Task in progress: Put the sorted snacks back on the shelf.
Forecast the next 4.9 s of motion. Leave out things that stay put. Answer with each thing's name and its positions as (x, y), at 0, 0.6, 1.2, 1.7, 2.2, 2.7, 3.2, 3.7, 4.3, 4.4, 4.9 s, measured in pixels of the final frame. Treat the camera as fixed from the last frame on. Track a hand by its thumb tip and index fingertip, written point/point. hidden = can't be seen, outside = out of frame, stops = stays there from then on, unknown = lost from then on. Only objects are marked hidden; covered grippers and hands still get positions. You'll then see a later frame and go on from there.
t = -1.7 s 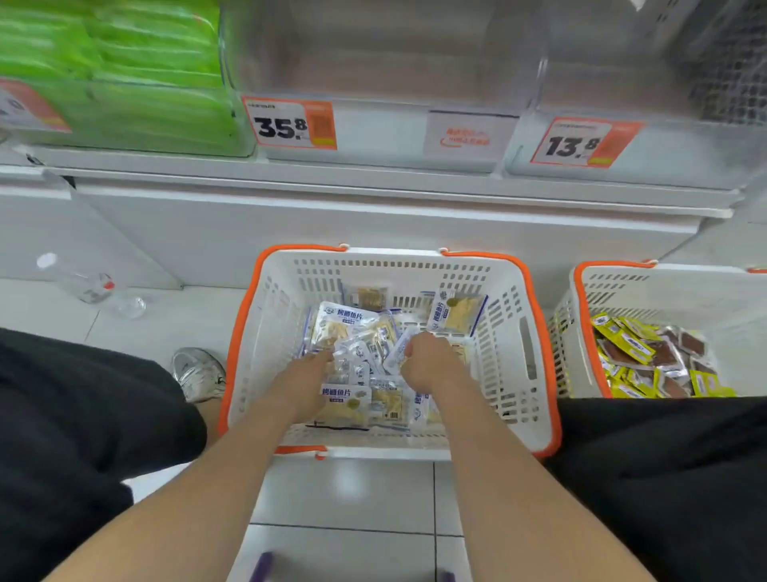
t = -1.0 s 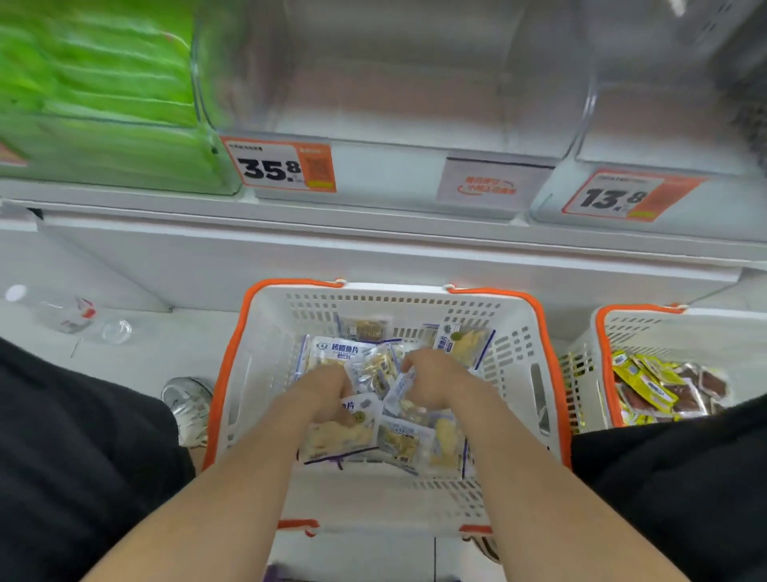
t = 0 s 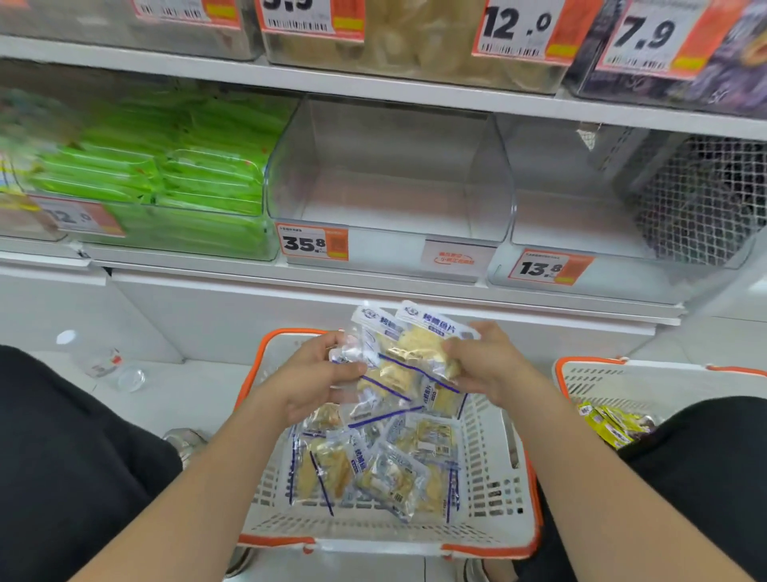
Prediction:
clear plastic shelf bin: (389, 192) (389, 192) (389, 192) (383, 192) (385, 211) (380, 223) (390, 217) (396, 215) stops
bunch of cod fillet packets: (401, 360) (393, 351) (399, 258) (456, 202) (463, 204) (408, 188) (344, 178) (344, 173) (341, 171) (341, 170) (341, 177)
left hand: (366, 370)/(363, 347) (379, 356)/(382, 337) (369, 260)/(386, 221) (371, 248)/(376, 231) (355, 246)/(374, 245) (338, 225)/(334, 224) (275, 197)/(264, 170) (283, 197)/(263, 167) (289, 197)/(264, 171) (290, 198)/(264, 172) (326, 244)/(308, 246)
right hand: (444, 347)/(453, 334) (414, 339)/(410, 311) (414, 273)/(435, 203) (465, 208)/(503, 184) (473, 214)/(515, 196) (418, 203)/(451, 174) (354, 185)/(370, 159) (346, 183)/(384, 176) (354, 186)/(385, 175) (353, 187)/(386, 178) (364, 210)/(357, 204)

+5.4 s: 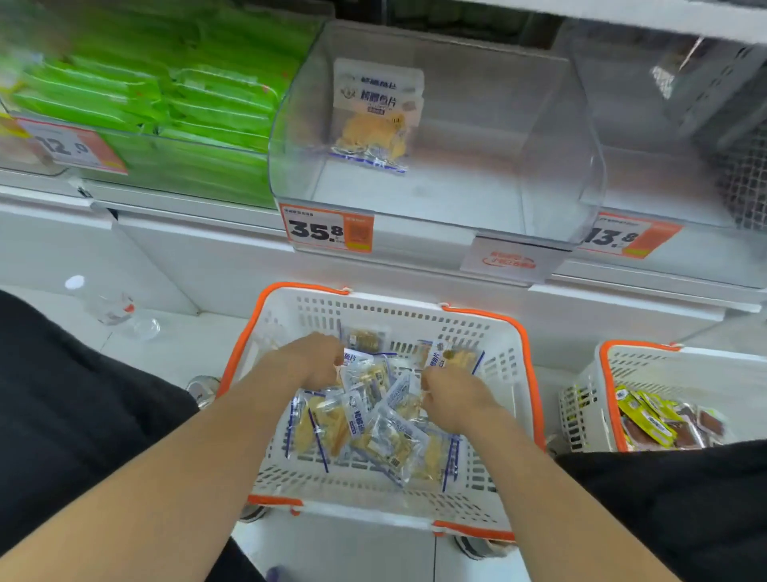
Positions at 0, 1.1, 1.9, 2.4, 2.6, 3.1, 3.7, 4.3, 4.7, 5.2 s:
bunch of cod fillet packets: (378, 420) (360, 408) (381, 353) (390, 329) (396, 299) (405, 145) (368, 126) stops
left hand: (331, 371)/(340, 357) (338, 400)/(332, 390) (339, 351)/(349, 319) (369, 289)/(386, 286) (396, 338)/(399, 264) (385, 171)/(373, 90) (294, 162)/(282, 100) (294, 167)/(280, 92) (294, 169)/(279, 93) (292, 142)/(280, 94)
right hand: (436, 393)/(431, 389) (410, 398)/(407, 382) (389, 332)/(407, 333) (408, 309)/(406, 304) (408, 279)/(412, 257) (413, 159)/(463, 50) (373, 136)/(383, 88) (366, 143)/(387, 66) (367, 147)/(387, 68) (376, 125)/(400, 85)

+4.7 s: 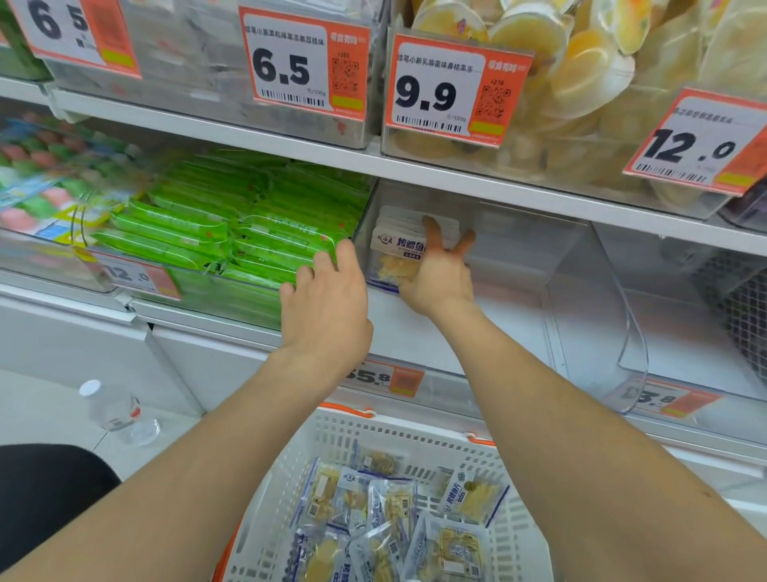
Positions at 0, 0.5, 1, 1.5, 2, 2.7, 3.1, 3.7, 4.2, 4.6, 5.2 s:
bunch of cod fillet packets: hidden hidden hidden hidden (390, 525) (392, 517) (379, 482) (420, 491) (461, 402) (434, 274) (402, 272)
left hand: (345, 315)/(340, 250) (353, 303)/(349, 263) (387, 530)/(379, 533) (374, 491)/(384, 450) (383, 548)/(387, 527) (385, 515)/(377, 511) (374, 483)/(357, 478) (392, 432)/(383, 431) (455, 413)/(463, 368) (344, 312)/(331, 272) (342, 316)/(336, 276)
right hand: (404, 283)/(428, 220) (422, 278)/(444, 243) (491, 538)/(492, 540) (498, 520)/(486, 474) (474, 527)/(470, 497) outside/(435, 529) (458, 531)/(419, 492) (442, 518)/(462, 488) (485, 447)/(539, 356) (457, 294)/(481, 236) (417, 286)/(450, 265)

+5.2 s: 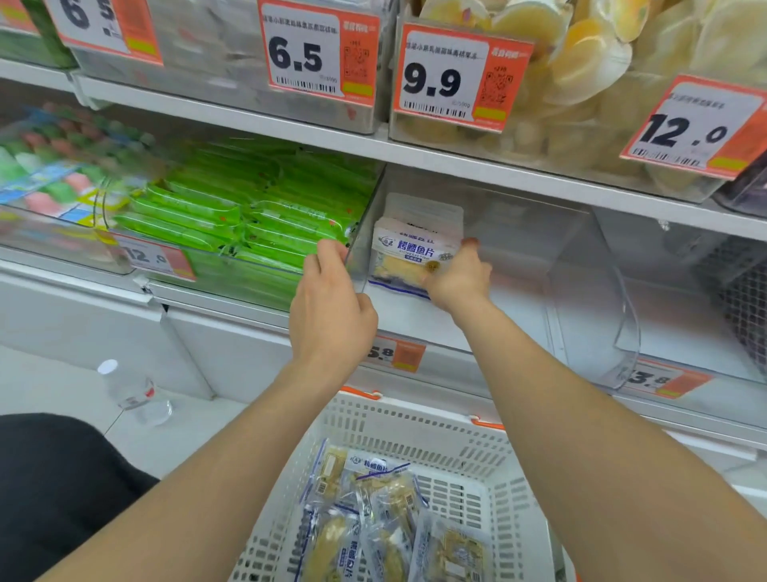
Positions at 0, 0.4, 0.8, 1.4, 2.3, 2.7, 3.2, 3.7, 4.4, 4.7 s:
bunch of cod fillet packets: (407, 258) (406, 264) (407, 258) (410, 259) (397, 299) stops
bunch of cod fillet packets: hidden hidden hidden hidden (453, 572) (453, 572) (440, 547) (438, 531) (434, 495) (449, 488)
left hand: (350, 296)/(344, 258) (350, 296)/(344, 257) (349, 296)/(345, 256) (351, 297)/(345, 256) (406, 428)/(385, 430) (372, 547)/(375, 523) (420, 576)/outside (410, 523)/(411, 511) (393, 474)/(377, 456) (405, 454)/(393, 445)
right hand: (421, 271)/(453, 252) (416, 283)/(458, 264) (408, 271)/(469, 236) (417, 275)/(450, 254) (438, 410)/(426, 407) (486, 551)/(481, 549) outside/(448, 545) (457, 519)/(448, 486) (437, 503)/(437, 474) (458, 483)/(466, 444)

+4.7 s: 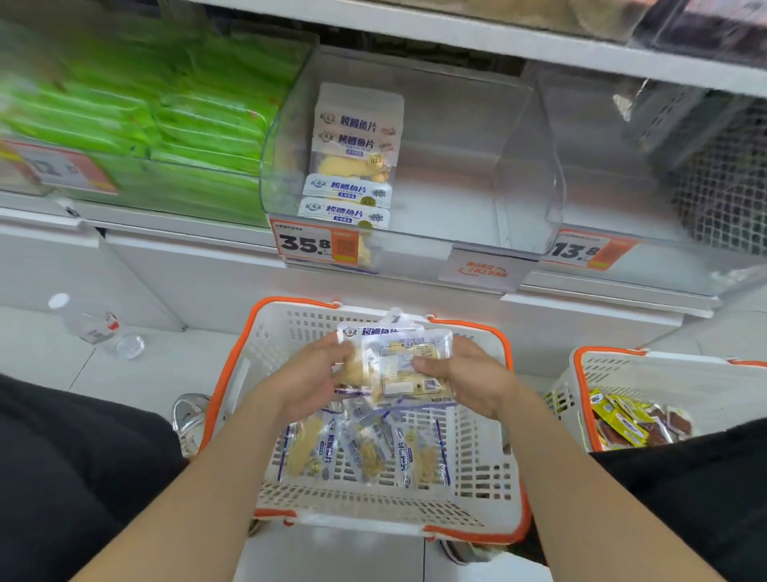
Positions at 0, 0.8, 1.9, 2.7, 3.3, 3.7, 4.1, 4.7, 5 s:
bunch of cod fillet packets: (393, 364) (374, 359) (371, 177) (348, 175) (337, 161) (336, 168) (330, 163) (338, 167) (340, 169)
left hand: (359, 346)/(352, 344) (359, 313)/(367, 306) (283, 167)/(263, 120) (283, 180)/(269, 137) (279, 176)/(265, 134) (278, 175)/(267, 136) (281, 178)/(268, 134) (359, 211)/(337, 221) (351, 223)/(345, 217)
right hand: (406, 363)/(420, 337) (391, 349)/(392, 317) (391, 191)/(400, 150) (355, 193)/(395, 134) (344, 175)/(358, 86) (342, 190)/(347, 104) (351, 182)/(354, 111) (369, 173)/(368, 125) (373, 167)/(384, 116)

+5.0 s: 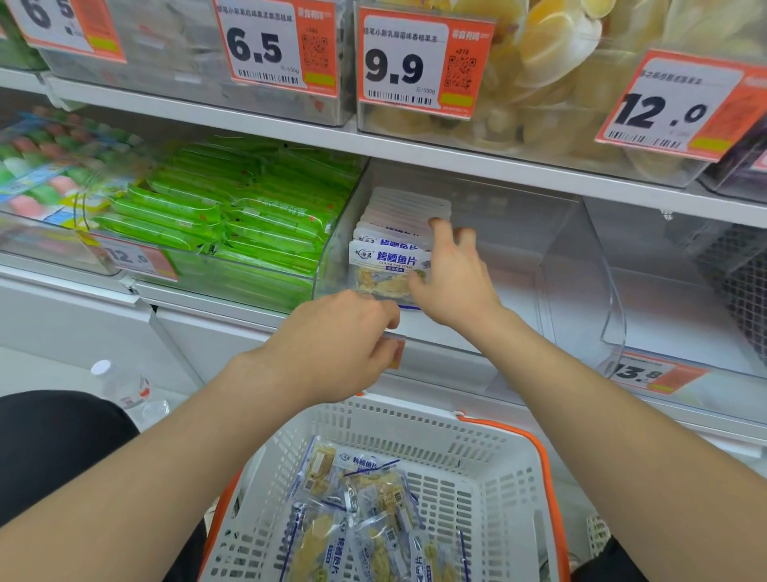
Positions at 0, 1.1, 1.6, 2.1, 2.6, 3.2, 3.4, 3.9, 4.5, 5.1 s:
bunch of cod fillet packets: (387, 271) (394, 295) stops
bunch of cod fillet packets: (378, 550) (378, 550) (396, 547) (397, 516) (387, 513) (332, 494) (340, 498) (354, 521) (357, 503) (380, 525)
cod fillet packet: (437, 558) (437, 558) (443, 561) (465, 518) (394, 514) hidden hidden hidden hidden hidden
cod fillet packet: (383, 494) (383, 494) (383, 494) (383, 494) (384, 497) (384, 500) (408, 496) (348, 526) hidden hidden
cod fillet packet: hidden hidden hidden hidden hidden hidden hidden (413, 493) (400, 503) (383, 535)
left hand: (398, 336)/(391, 326) (369, 543)/(377, 510) (366, 544)/(367, 522) (361, 513)/(356, 511) (384, 498)/(366, 486) (318, 496)/(310, 483) (318, 490)/(315, 474) (332, 483)/(343, 497) (328, 507)/(346, 481) (375, 500)/(387, 486)
right hand: (419, 271)/(433, 225) (468, 564)/(452, 540) outside/(433, 521) (466, 497)/(485, 481) (390, 516)/(393, 508) (371, 539)/(409, 478) (413, 489)/(427, 476) (344, 561)/(329, 531) (405, 527)/(413, 485) (381, 504)/(390, 483)

